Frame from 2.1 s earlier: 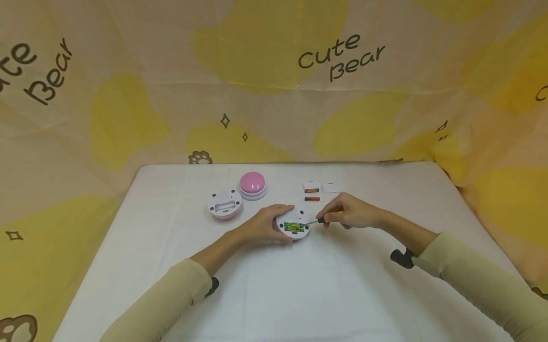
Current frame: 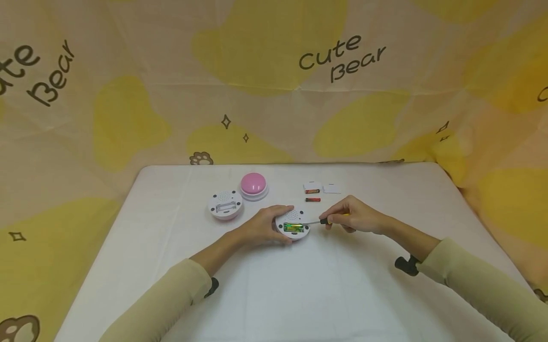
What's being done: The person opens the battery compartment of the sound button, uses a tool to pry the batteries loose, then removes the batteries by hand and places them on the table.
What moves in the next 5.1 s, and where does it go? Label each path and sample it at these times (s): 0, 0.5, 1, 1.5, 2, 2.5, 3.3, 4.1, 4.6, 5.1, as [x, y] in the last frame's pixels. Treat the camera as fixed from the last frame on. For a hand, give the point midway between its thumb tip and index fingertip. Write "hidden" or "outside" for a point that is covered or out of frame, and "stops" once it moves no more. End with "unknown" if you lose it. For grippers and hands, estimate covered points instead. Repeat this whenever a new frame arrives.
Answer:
yellow-handled screwdriver: [325, 221] [324, 222] [324, 220] [336, 211] [358, 187] [363, 191] [361, 193] [364, 196] stops
right hand: [322, 220] [321, 220] [322, 220] [331, 209] [349, 186] [356, 188] [354, 195] [313, 206] [299, 218] [296, 222]

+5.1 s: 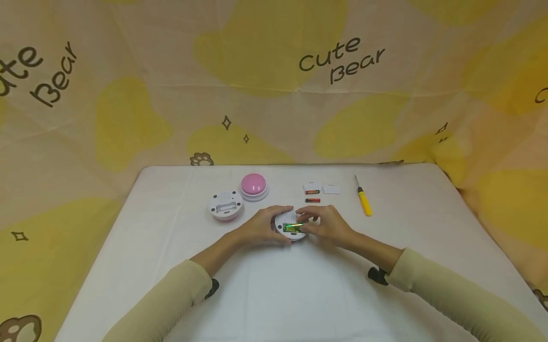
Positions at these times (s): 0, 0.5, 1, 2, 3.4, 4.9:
green battery: [294, 226] [294, 225] [308, 216] [332, 195] stops
green battery: [292, 230] [292, 230] [292, 230] [292, 230] [292, 230] [294, 216]
right hand: [296, 223] [296, 222] [308, 211] [333, 191] [300, 218] [293, 214]

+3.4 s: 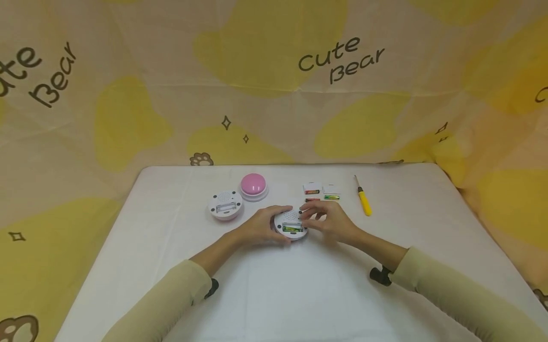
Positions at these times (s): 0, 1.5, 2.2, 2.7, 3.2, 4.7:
white round sound button: [291, 225] [290, 225] [278, 214] [274, 211] stops
green battery: [292, 230] [294, 216] [328, 201] [328, 201] [330, 202] hidden
left hand: [288, 225] [288, 224] [275, 213] [272, 209] [272, 207] [250, 178]
right hand: [300, 218] [293, 214] [325, 199] [327, 200] [330, 195] [309, 199]

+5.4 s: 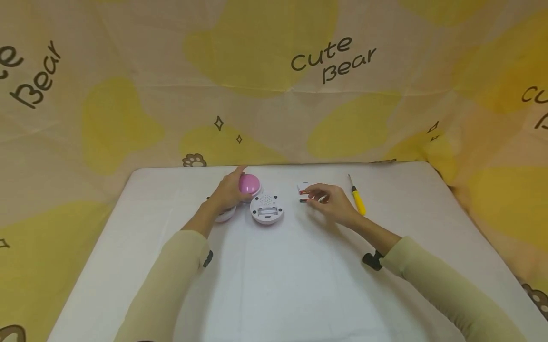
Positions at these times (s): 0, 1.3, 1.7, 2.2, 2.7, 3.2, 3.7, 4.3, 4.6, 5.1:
pink and white sound button: [248, 186] [270, 181] [275, 187] [279, 195] [295, 220] [300, 227] [303, 236] stops
white battery cover: hidden hidden [279, 180] [282, 188] [295, 213] [300, 220] [304, 227] stops
left hand: [247, 181] [267, 178] [268, 180] [283, 195] [296, 220] [299, 228] [302, 237] stops
right hand: [303, 198] [292, 189] [294, 189] [293, 192] [298, 201] [302, 214] [302, 228] [300, 230] stops

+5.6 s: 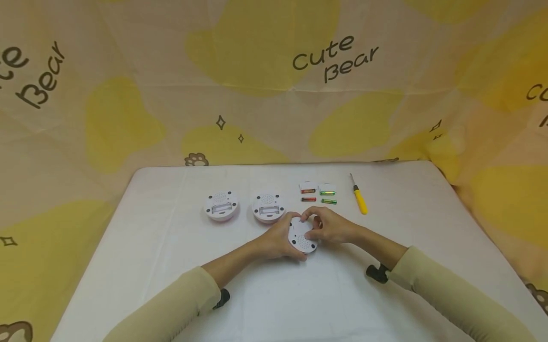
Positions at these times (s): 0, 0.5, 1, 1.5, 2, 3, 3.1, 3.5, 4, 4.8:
yellow-handled screwdriver: [359, 196] [359, 196] [359, 196] [359, 196] [359, 196] [359, 196] [359, 196] [356, 193] [356, 193] [348, 191]
white battery cover: [303, 226] [303, 226] [302, 226] [303, 226] [307, 216] [317, 210] stops
right hand: [301, 230] [300, 231] [301, 230] [303, 229] [310, 214] [320, 208] [326, 202] [350, 191] [352, 195] [341, 192]

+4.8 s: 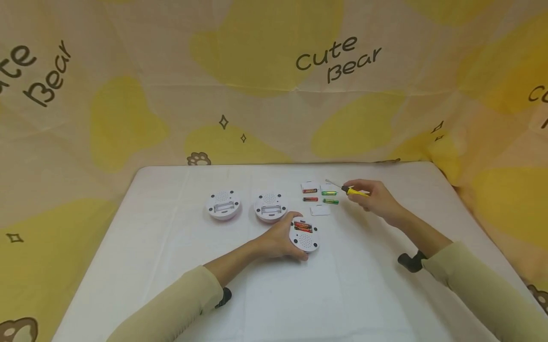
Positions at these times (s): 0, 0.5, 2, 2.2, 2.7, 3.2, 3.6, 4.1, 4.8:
yellow-handled screwdriver: [351, 190] [346, 197] [337, 221] [337, 221] [339, 223] stops
right hand: [343, 192] [338, 199] [330, 224] [331, 224] [332, 226] [333, 225] stops

